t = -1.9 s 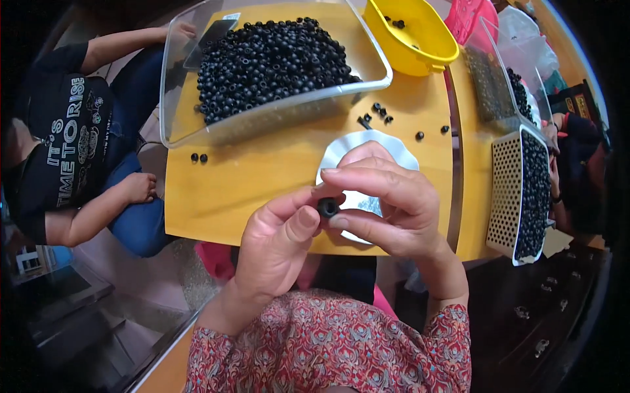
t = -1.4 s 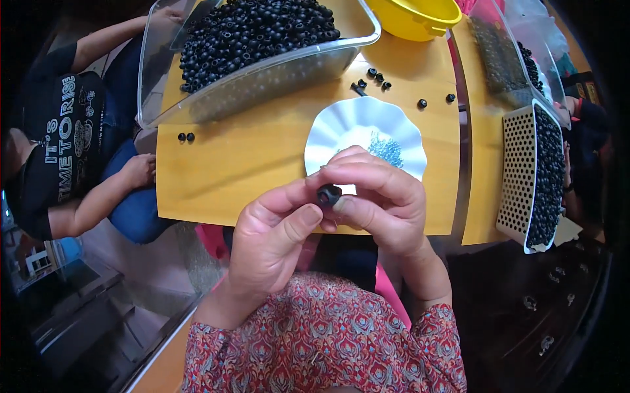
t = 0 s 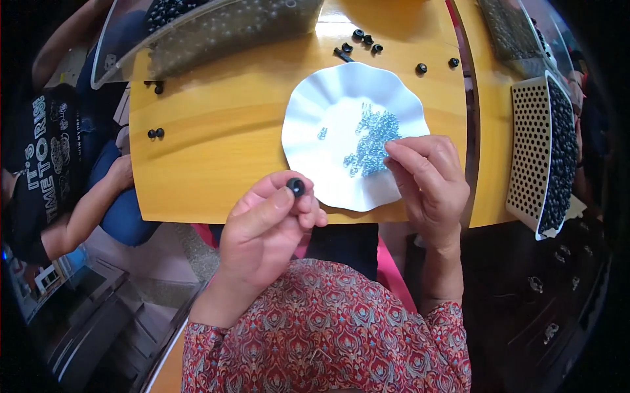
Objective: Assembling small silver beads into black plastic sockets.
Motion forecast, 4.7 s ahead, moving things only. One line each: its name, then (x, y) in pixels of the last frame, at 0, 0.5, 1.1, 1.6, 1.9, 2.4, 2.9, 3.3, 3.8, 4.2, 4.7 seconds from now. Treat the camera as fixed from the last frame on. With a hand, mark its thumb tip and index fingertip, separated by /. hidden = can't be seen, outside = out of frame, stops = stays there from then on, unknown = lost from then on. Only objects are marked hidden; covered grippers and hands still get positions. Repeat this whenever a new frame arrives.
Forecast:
round black plastic socket: (295, 187) (273, 195) (282, 190) (282, 189) (284, 183) (298, 187) (300, 189) (306, 189) (315, 189) (320, 190) (299, 191)
small silver spring: hidden hidden hidden hidden hidden hidden hidden (344, 172) (336, 190) (328, 193) hidden
left hand: (278, 189)/(308, 182) (256, 199)/(280, 192) (267, 194)/(290, 188) (268, 193)/(290, 187) (269, 186)/(293, 182) (284, 187)/(303, 189) (286, 190)/(309, 185) (291, 192)/(316, 184) (301, 194)/(323, 179) (303, 195)/(322, 181) (286, 197)/(303, 181)
right hand: (394, 161)/(392, 146) (347, 145)/(338, 131) (331, 143)/(319, 126) (330, 147)/(322, 137) (368, 111)/(366, 96) (362, 178)/(351, 161) (350, 169)/(350, 160) (353, 178)/(350, 163) (345, 201)/(342, 179) (335, 205)/(330, 181) (358, 170)/(348, 154)

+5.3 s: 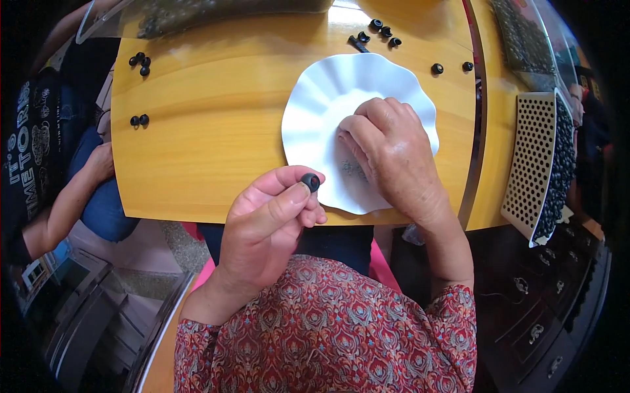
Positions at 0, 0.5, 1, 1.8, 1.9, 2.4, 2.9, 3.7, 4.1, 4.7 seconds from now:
round black plastic socket: (310, 183) (324, 187) (340, 195) (340, 210) (337, 208) (269, 186) (213, 168) (173, 86) (177, 94) (182, 97)
small silver spring: hidden hidden (365, 192) (345, 211) (342, 208) (271, 186) (213, 168) hidden hidden hidden
left hand: (295, 191)/(312, 172) (307, 190)/(334, 179) (322, 198)/(344, 185) (322, 218)/(345, 196) (318, 216)/(342, 195) (293, 217)/(320, 205) (201, 173)/(223, 161) (162, 88)/(182, 94) (166, 96)/(189, 98) (165, 98)/(195, 97)
right hand: (356, 137)/(352, 126) (363, 196)/(359, 169) (362, 202)/(371, 177) (354, 229)/(361, 203) (352, 224)/(357, 196) (314, 231)/(305, 203) (258, 27)/outside outside outside outside

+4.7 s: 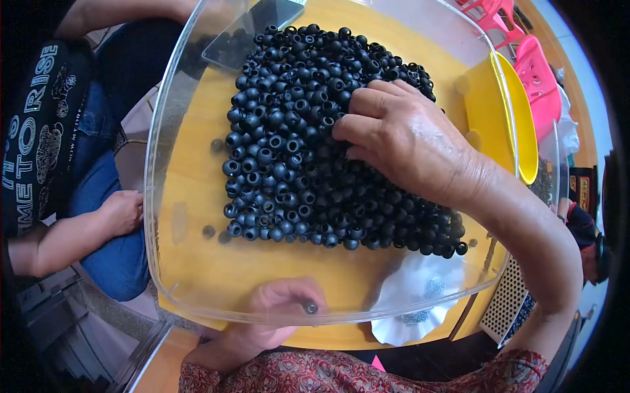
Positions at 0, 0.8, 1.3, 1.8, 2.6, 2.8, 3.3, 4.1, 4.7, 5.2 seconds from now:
round black plastic socket: (310, 308) (313, 313) (310, 314) (313, 310) (312, 314) (314, 315) (312, 310) (394, 385) (399, 375) (402, 371)
small black plastic plunger: hidden hidden hidden hidden hidden hidden (384, 284) (420, 380) (421, 366) (413, 373)
small silver spring: hidden hidden hidden hidden hidden hidden (312, 310) (395, 384) (401, 374) (403, 371)
left hand: (297, 309)/(317, 304) (305, 317)/(321, 310) (303, 319)/(319, 312) (307, 315)/(318, 308) (307, 319)/(316, 313) (308, 319)/(318, 314) (301, 320)/(317, 307) (385, 391)/(400, 376) (391, 382)/(404, 366) (394, 377)/(405, 361)
right hand: (359, 149)/(350, 134) (349, 149)/(349, 145) (376, 176)/(386, 166) (372, 179)/(384, 172) (374, 181)/(377, 180) (383, 182)/(385, 179) (395, 300)/(388, 275) (422, 381)/(425, 372) (424, 369)/(426, 356) (405, 377)/(417, 375)

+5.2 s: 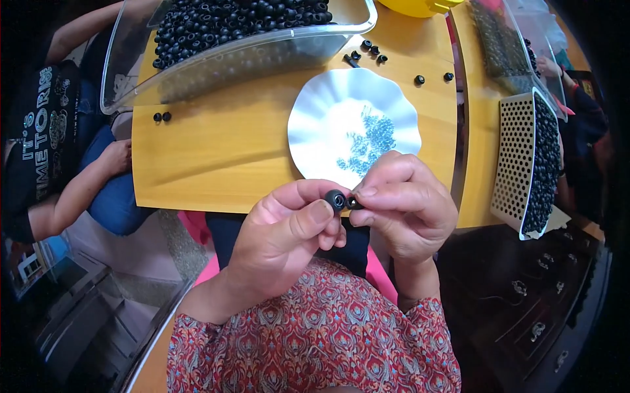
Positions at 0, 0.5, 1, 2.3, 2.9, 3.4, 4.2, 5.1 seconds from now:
round black plastic socket: (336, 200) (341, 206) (349, 208) (351, 212) (351, 220) (361, 232) (365, 236) (361, 231)
small black plastic plunger: (354, 202) (358, 206) (387, 213) (366, 210) (362, 221) (369, 238) (372, 238) (368, 233)
small silver spring: (339, 200) (348, 206) (357, 208) hidden hidden hidden hidden hidden
left hand: (317, 206)/(341, 184) (327, 217)/(342, 192) (341, 221)/(353, 197) (344, 225)/(355, 201) (344, 232)/(354, 209) (348, 233)/(365, 220) (349, 234)/(367, 222) (344, 233)/(362, 219)
right hand: (348, 218)/(358, 198) (345, 229)/(358, 206) (393, 234)/(392, 206) (360, 229)/(376, 203) (356, 239)/(369, 218) (364, 261)/(378, 230) (376, 268)/(352, 224) (373, 265)/(345, 212)

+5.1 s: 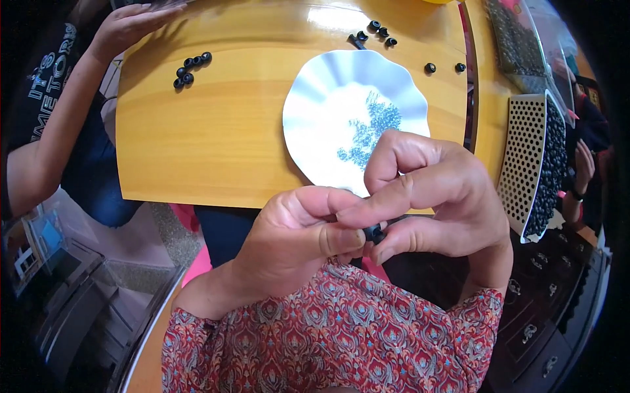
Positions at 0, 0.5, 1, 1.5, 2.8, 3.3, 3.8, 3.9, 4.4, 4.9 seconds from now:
round black plastic socket: (369, 231) (367, 250) (364, 217) (355, 212) (366, 216) (350, 195) (346, 183) (343, 181) (341, 175) (340, 170)
small black plastic plunger: (378, 235) (373, 253) (376, 226) (370, 219) (379, 226) (380, 207) (371, 188) (372, 185) (373, 175) (374, 166)
small silver spring: hidden hidden hidden hidden hidden (354, 198) (349, 184) (346, 182) (345, 176) (344, 170)
left hand: (350, 233)/(370, 217) (350, 248)/(372, 229) (351, 222)/(369, 203) (343, 222)/(356, 190) (352, 215)/(369, 203) (327, 192)/(362, 180) (332, 181)/(360, 167) (329, 178)/(355, 163) (345, 183)/(362, 161) (330, 176)/(341, 155)
right hand: (382, 272)/(353, 210) (371, 283)/(363, 244) (371, 247)/(350, 206) (405, 261)/(353, 188) (375, 253)/(357, 197) (368, 223)/(377, 202) (367, 206)/(369, 176) (365, 202)/(360, 166) (364, 187)/(359, 167) (367, 179)/(365, 138)

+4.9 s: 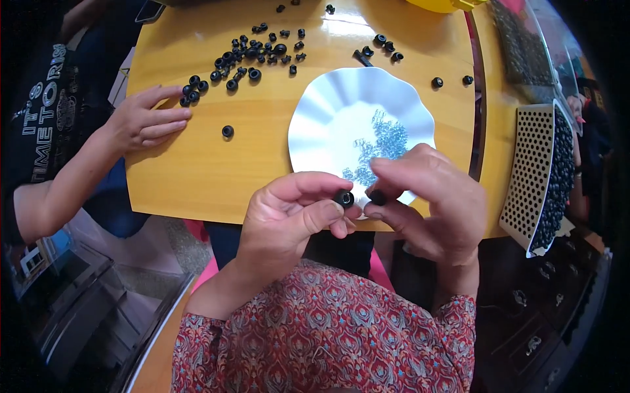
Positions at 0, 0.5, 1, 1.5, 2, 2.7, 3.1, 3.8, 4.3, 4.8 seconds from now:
round black plastic socket: (344, 198) (348, 210) (352, 210) (354, 232) (352, 253) (356, 227) (373, 234) stops
small black plastic plunger: (377, 197) (367, 215) (359, 211) (361, 234) (356, 253) hidden hidden (399, 237) (392, 237) (388, 237)
small silver spring: (348, 198) (353, 210) hidden hidden hidden hidden hidden (382, 239) hidden hidden
left hand: (333, 205)/(345, 183) (339, 220)/(350, 194) (342, 224)/(352, 195) (347, 237)/(357, 218) (339, 250)/(351, 231) (344, 236)/(371, 221) (358, 235)/(382, 216) (371, 251)/(380, 231) (369, 250)/(381, 227) (364, 247)/(381, 227)
right hand: (370, 208)/(369, 171) (369, 229)/(373, 210) (365, 227)/(365, 210) (368, 249)/(373, 230) (365, 279)/(334, 239) (364, 259)/(353, 246) (387, 254)/(381, 234) (396, 245)/(406, 230) (392, 245)/(400, 235) (387, 249)/(395, 236)

